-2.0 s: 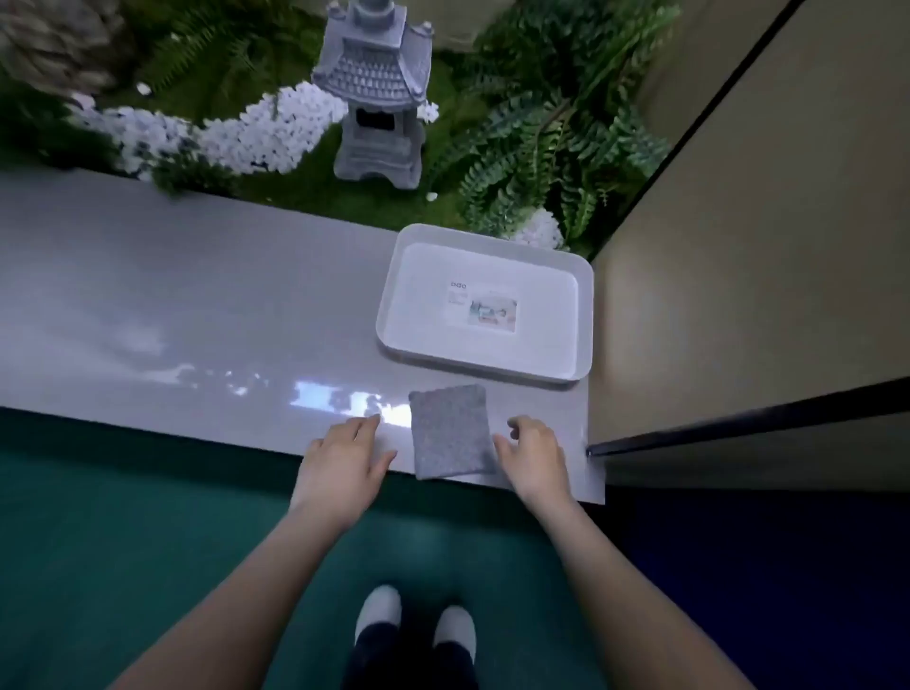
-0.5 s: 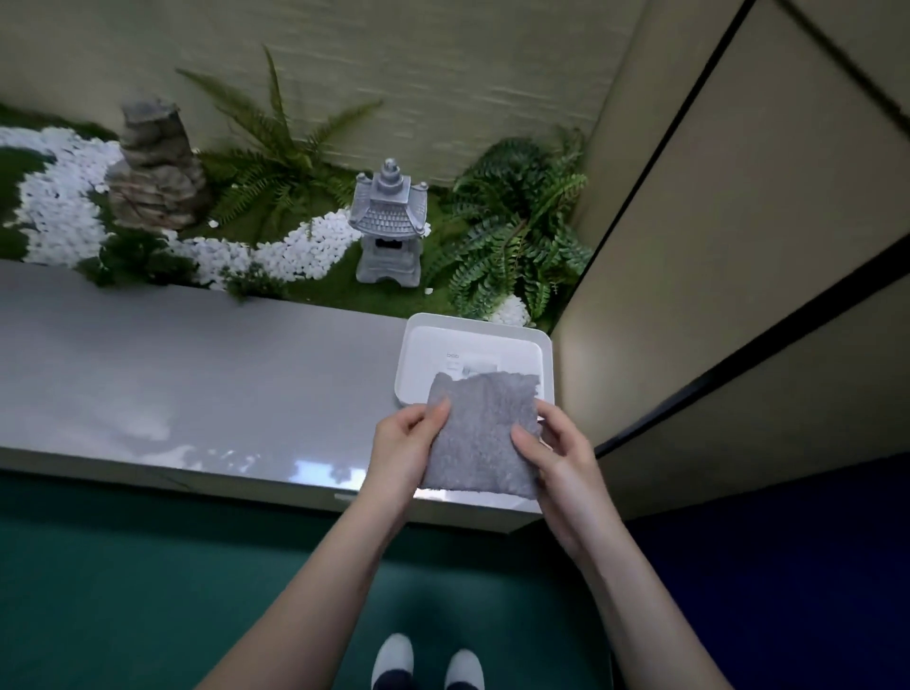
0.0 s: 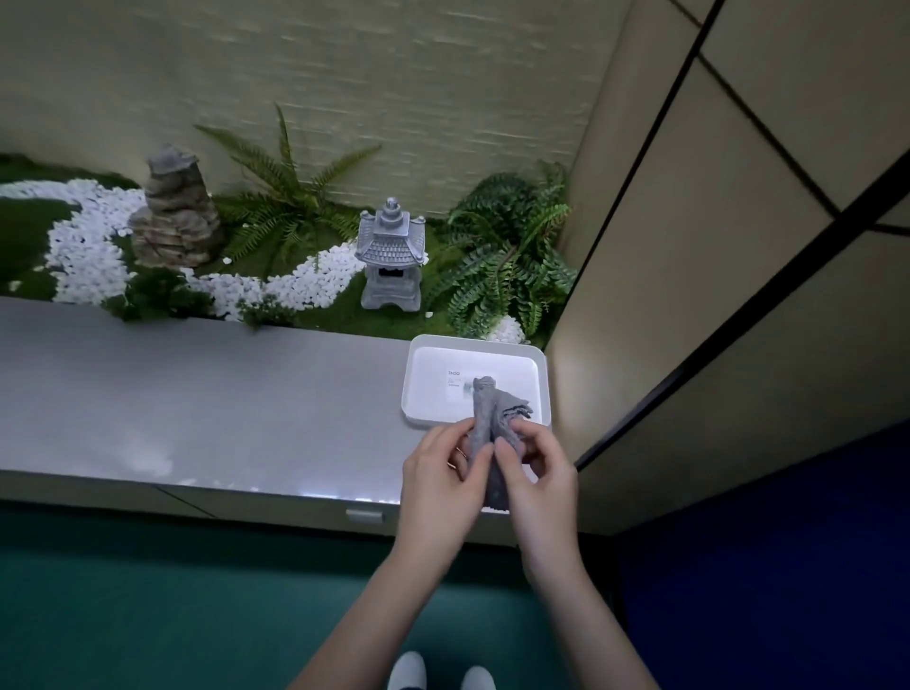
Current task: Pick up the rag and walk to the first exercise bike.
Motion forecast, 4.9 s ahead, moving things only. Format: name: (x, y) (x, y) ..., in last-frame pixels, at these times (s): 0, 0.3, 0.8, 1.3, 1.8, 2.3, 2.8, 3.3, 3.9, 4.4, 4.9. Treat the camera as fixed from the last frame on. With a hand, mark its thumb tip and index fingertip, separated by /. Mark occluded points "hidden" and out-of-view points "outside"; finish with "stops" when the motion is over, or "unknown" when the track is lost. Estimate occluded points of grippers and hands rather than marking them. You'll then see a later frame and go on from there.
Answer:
gray rag: (496, 431) (501, 444) (428, 453) (374, 513) (407, 655) outside hidden hidden hidden hidden hidden
left hand: (483, 443)/(482, 423) (497, 484)/(496, 439) (329, 496)/(323, 472) (256, 600)/(232, 582) outside outside unknown
right hand: (499, 442)/(501, 425) (499, 441)/(511, 433) (434, 429)/(432, 421) (368, 485)/(364, 487) (383, 632)/(380, 633) outside unknown

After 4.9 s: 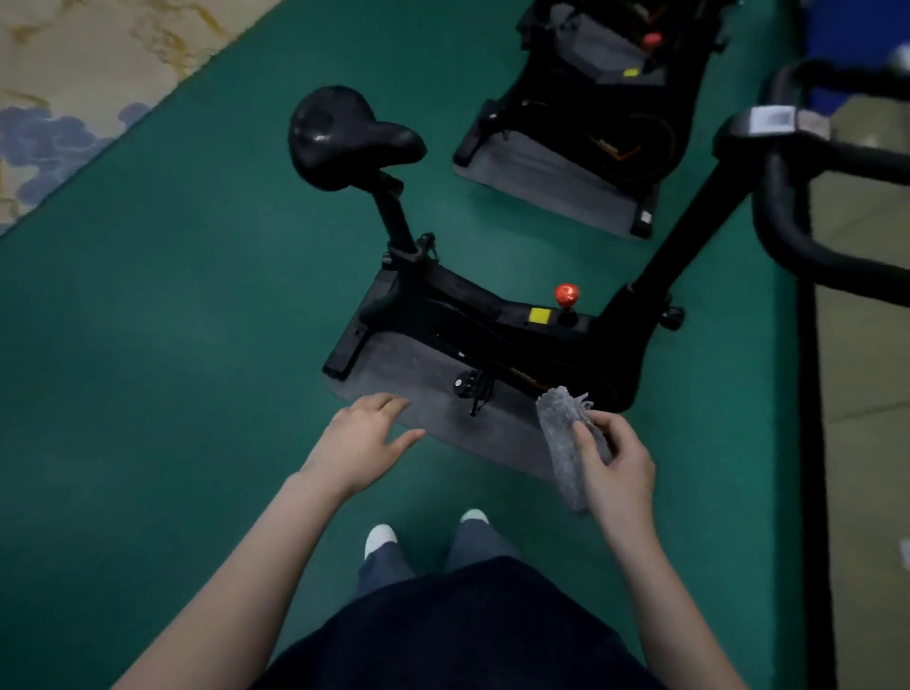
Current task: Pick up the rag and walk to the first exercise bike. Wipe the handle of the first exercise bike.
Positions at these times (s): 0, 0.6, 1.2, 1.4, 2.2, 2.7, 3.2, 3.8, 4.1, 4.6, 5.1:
gray rag: (566, 442) (639, 358) (665, 198) (709, 151) (794, 149) (777, 182) (786, 205) (794, 163) (797, 180) (750, 160) (735, 159)
left hand: (422, 425)/(408, 393) (551, 307)/(549, 283) (643, 164)/(659, 152) (689, 127)/(712, 115) (760, 127)/(783, 116) (758, 143)/(782, 120) (754, 151)/(783, 121) (758, 140)/(785, 119) (757, 126)/(785, 118) (754, 125)/(786, 121) (762, 140)/(788, 142)
right hand: (577, 423)/(575, 417) (653, 347)/(658, 336) (683, 201)/(697, 175) (733, 154)/(753, 127) (787, 148)/(801, 151) (807, 164)/(808, 168) (802, 176)/(798, 175) (793, 162)/(808, 159) (790, 181)/(811, 180) (747, 167)/(765, 165) (730, 171)/(757, 155)

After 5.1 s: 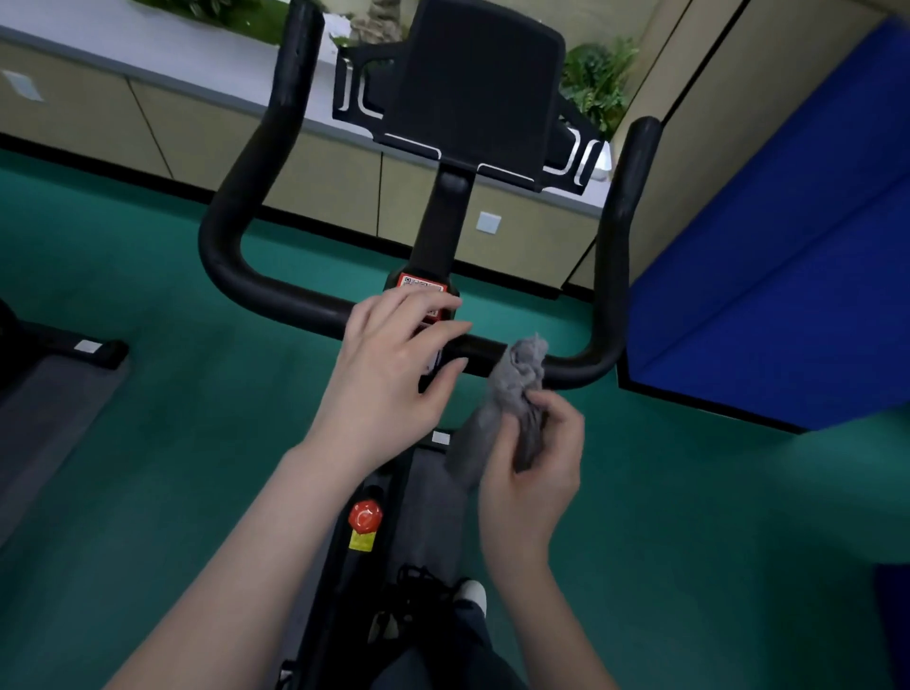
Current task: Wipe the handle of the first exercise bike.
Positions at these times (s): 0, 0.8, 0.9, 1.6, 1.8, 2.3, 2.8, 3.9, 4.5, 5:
gray rag: (505, 405) (442, 433) (456, 432) (495, 433) (544, 420) (620, 390) (568, 337) (567, 322) (622, 351) (628, 344)
left hand: (456, 359)/(461, 329) (456, 362)/(461, 332) (455, 362)/(460, 330) (506, 367)/(495, 332) (505, 366)/(491, 336) (522, 365)/(503, 341) (518, 364)/(502, 340) (520, 362)/(498, 341) (573, 371)/(558, 350) (574, 369)/(563, 351)
right hand: (516, 412)/(527, 388) (451, 391)/(445, 373) (469, 392)/(464, 376) (509, 394)/(501, 380) (552, 395)/(552, 387) (629, 380)/(641, 356) (578, 337)/(561, 322) (590, 304)/(567, 306) (628, 354)/(641, 332) unknown

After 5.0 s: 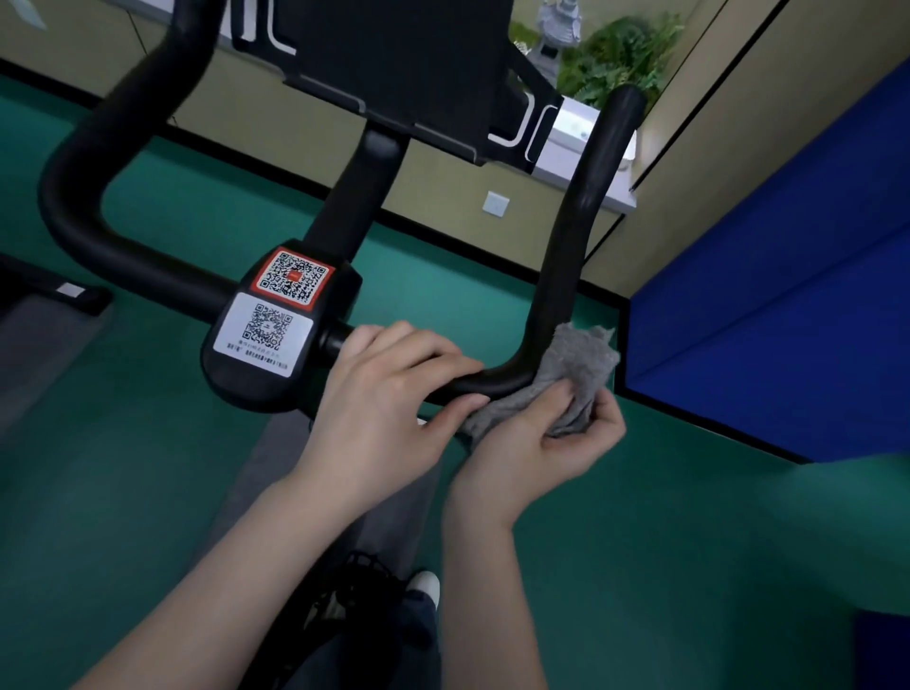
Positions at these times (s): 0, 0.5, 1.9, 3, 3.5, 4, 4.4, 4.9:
gray rag: (559, 364) (575, 356) (520, 296) (567, 264) (595, 305) (570, 327) (541, 388) (555, 347)
left hand: (479, 389)/(474, 365) (481, 389)/(476, 365) (542, 380)/(517, 362) (534, 374)/(515, 362) (569, 330)/(534, 304) (569, 330)/(543, 302) stops

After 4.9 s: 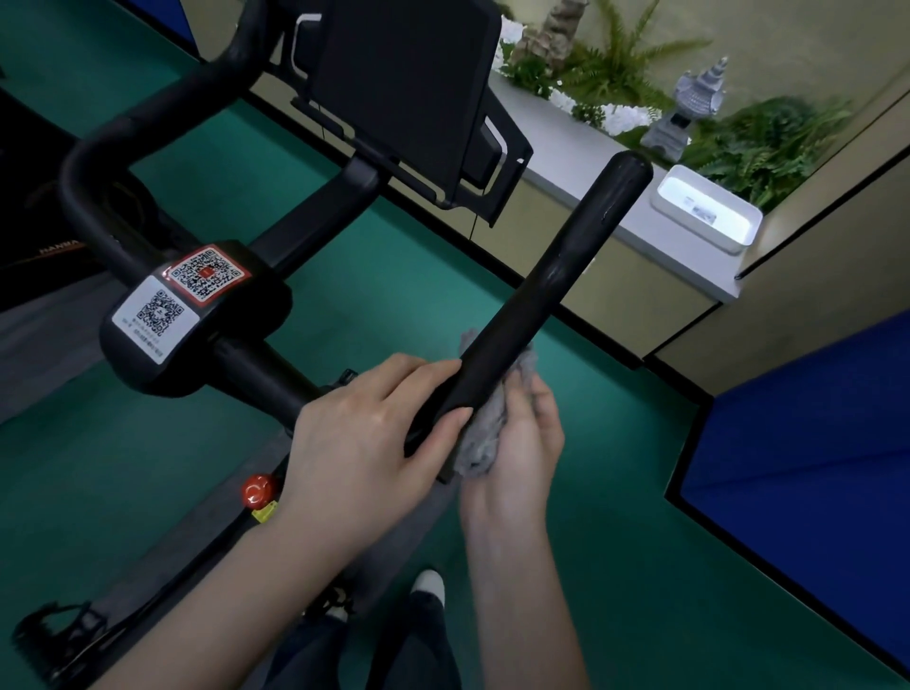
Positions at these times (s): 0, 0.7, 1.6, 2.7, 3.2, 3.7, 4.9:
gray rag: (486, 420) (547, 353) (570, 240) (589, 297) (559, 334) (547, 328) (593, 177)
left hand: (463, 403)/(457, 364) (505, 358)/(494, 319) (505, 358)/(495, 316) (524, 335)/(514, 291) (525, 338)/(514, 295) (528, 337)/(517, 294) (534, 332)/(522, 290)
right hand: (499, 371)/(497, 363) (536, 337)/(557, 317) (550, 258)/(556, 229) (602, 271)/(612, 260) (574, 303)/(573, 289) (563, 299)/(556, 280) (591, 200)/(580, 189)

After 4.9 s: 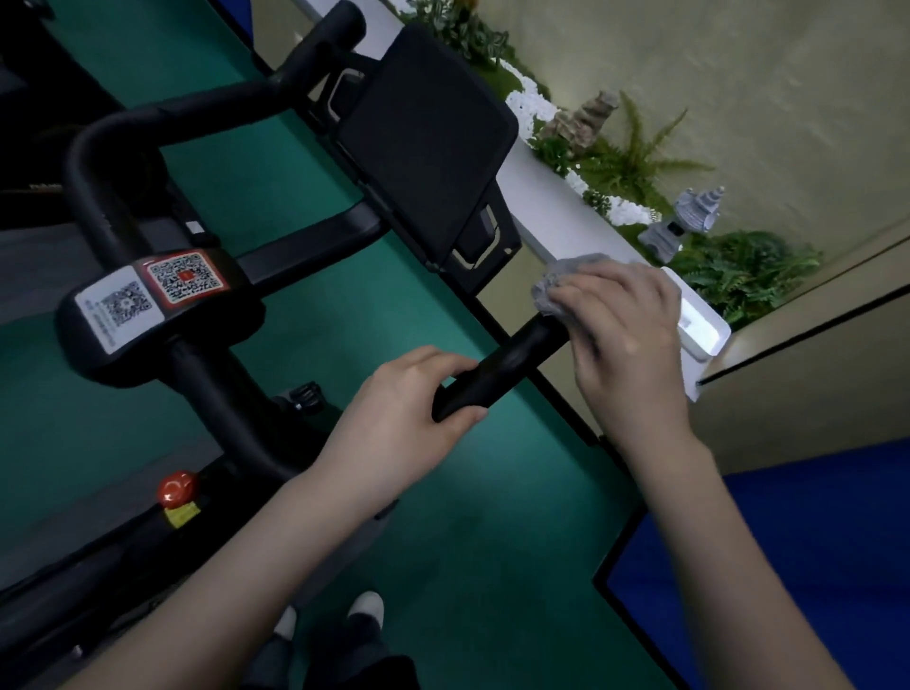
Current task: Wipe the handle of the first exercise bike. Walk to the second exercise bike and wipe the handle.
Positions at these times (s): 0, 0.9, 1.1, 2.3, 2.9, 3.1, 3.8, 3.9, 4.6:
gray rag: (569, 282) (496, 323) (521, 305) (610, 319) (541, 405) (519, 436) (599, 588) (620, 612) outside
left hand: (485, 407)/(484, 364) (488, 407)/(469, 379) (488, 409)/(470, 380) (535, 359)/(536, 319) (524, 369)/(526, 326) (506, 383)/(507, 342) (551, 510)/(559, 465) (563, 533)/(569, 489) (627, 633)/(610, 575)
right hand: (563, 301)/(556, 289) (485, 324)/(485, 326) (519, 297)/(513, 309) (634, 285)/(623, 269) (554, 367)/(546, 353) (520, 402)/(514, 396) (619, 573)/(613, 546) (639, 597)/(634, 573) outside

